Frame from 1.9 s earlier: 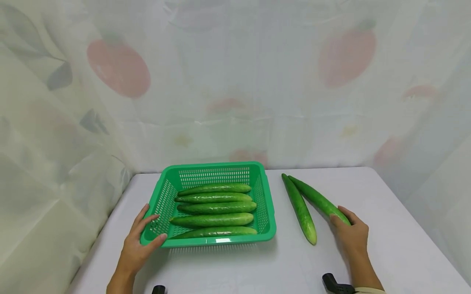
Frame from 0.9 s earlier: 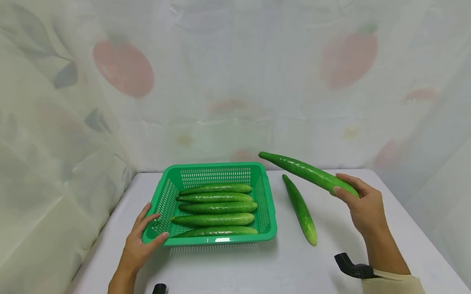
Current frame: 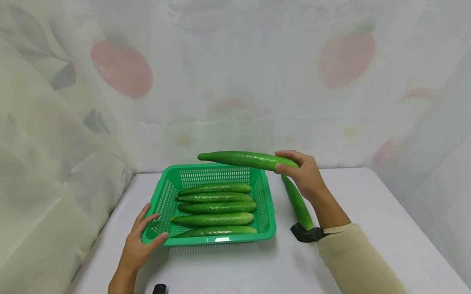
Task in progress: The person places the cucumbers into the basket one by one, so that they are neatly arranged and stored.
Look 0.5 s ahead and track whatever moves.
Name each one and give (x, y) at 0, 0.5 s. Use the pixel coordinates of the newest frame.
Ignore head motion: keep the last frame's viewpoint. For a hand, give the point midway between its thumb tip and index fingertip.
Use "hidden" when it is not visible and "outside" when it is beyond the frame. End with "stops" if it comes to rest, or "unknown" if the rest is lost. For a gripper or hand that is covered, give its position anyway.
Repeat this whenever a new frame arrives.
long green cucumber: (249, 159) (225, 166)
right hand: (271, 160) (246, 163)

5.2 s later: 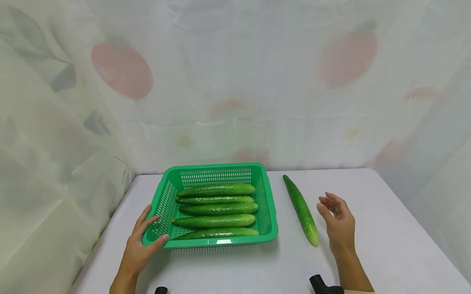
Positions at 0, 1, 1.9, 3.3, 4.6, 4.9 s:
long green cucumber: (302, 210) (302, 210) (305, 206) (310, 187) (235, 184) (221, 190)
right hand: (318, 200) (306, 213) (311, 217) (330, 197) (259, 182) (244, 183)

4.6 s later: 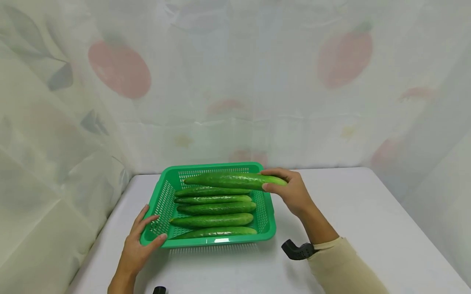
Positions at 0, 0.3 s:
long green cucumber: (235, 181) (222, 186)
right hand: (257, 181) (243, 182)

